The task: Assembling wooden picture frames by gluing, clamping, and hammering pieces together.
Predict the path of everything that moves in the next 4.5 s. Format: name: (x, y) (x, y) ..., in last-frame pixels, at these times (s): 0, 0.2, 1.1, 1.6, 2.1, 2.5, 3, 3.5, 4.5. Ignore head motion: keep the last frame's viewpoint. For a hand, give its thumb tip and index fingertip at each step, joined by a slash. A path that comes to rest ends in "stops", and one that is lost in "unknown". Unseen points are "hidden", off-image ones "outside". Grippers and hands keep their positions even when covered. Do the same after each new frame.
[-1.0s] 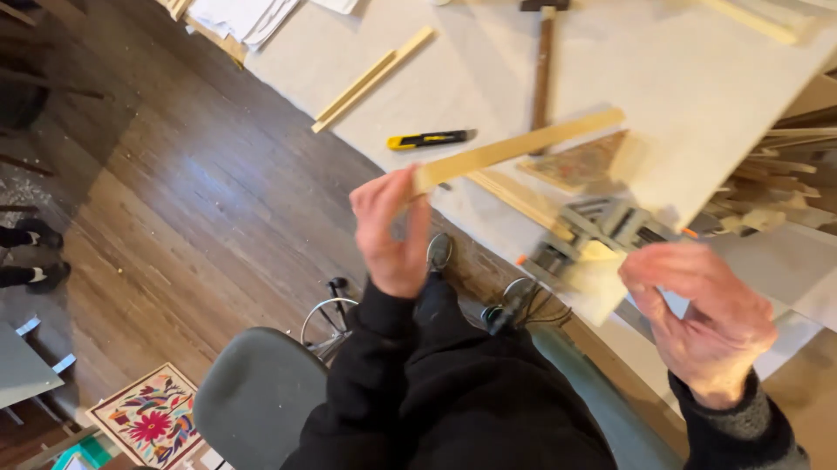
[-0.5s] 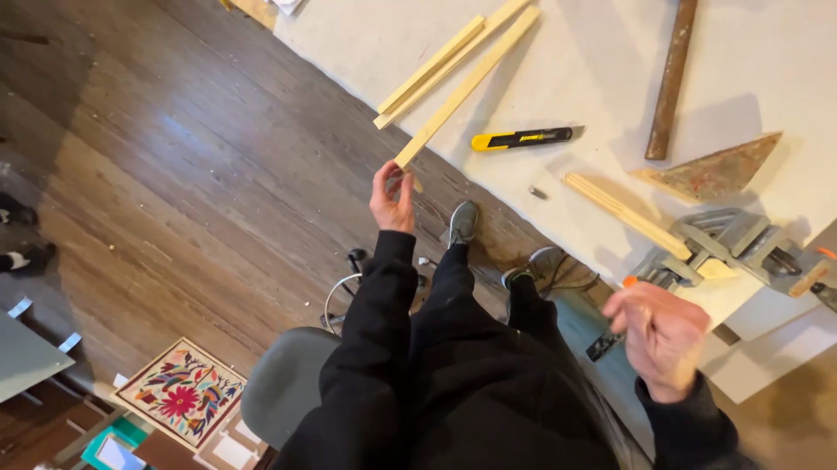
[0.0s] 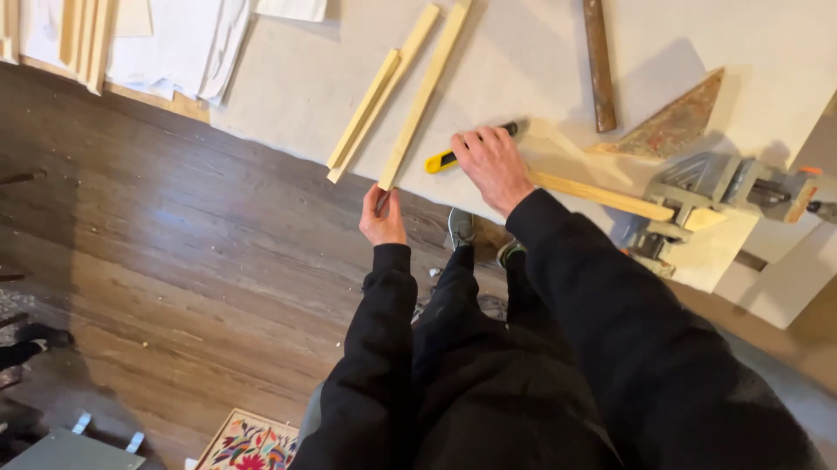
yellow and black utility knife: (472, 146) (492, 156) (711, 296) (682, 287) (770, 301) (751, 270) (744, 273) (746, 263) (726, 282)
left hand: (394, 190)/(379, 181) (400, 196)/(377, 184) (720, 310)/(727, 263) (663, 304)/(656, 277) (690, 288)/(693, 274) (655, 225)/(678, 194) (651, 227)/(675, 197) stops
right hand: (483, 160)/(461, 136) (504, 167)/(496, 146) (718, 295)/(716, 277) (701, 286)/(717, 271) (718, 274)/(737, 264) (725, 236)/(745, 218) (714, 240)/(730, 219) (715, 238)/(730, 218) (707, 248)/(719, 229)

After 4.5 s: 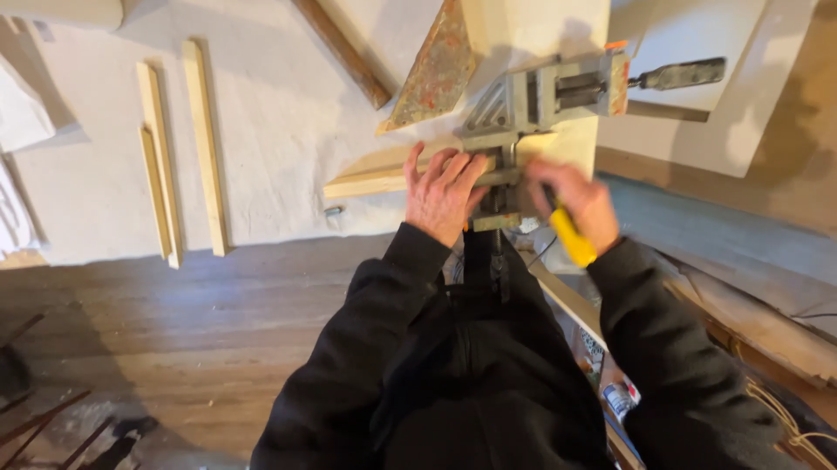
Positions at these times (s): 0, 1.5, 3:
yellow and black utility knife: (564, 222) (249, 228) (200, 203)
short pale wooden strip: (156, 193) (111, 189) (220, 230)
long pale wooden strip: (161, 164) (159, 147) (146, 150)
left hand: (480, 192)/(482, 159) (159, 212)/(132, 198) (151, 190)/(131, 172)
right hand: (540, 190)/(538, 169) (262, 233)/(235, 216) (247, 209)/(251, 184)

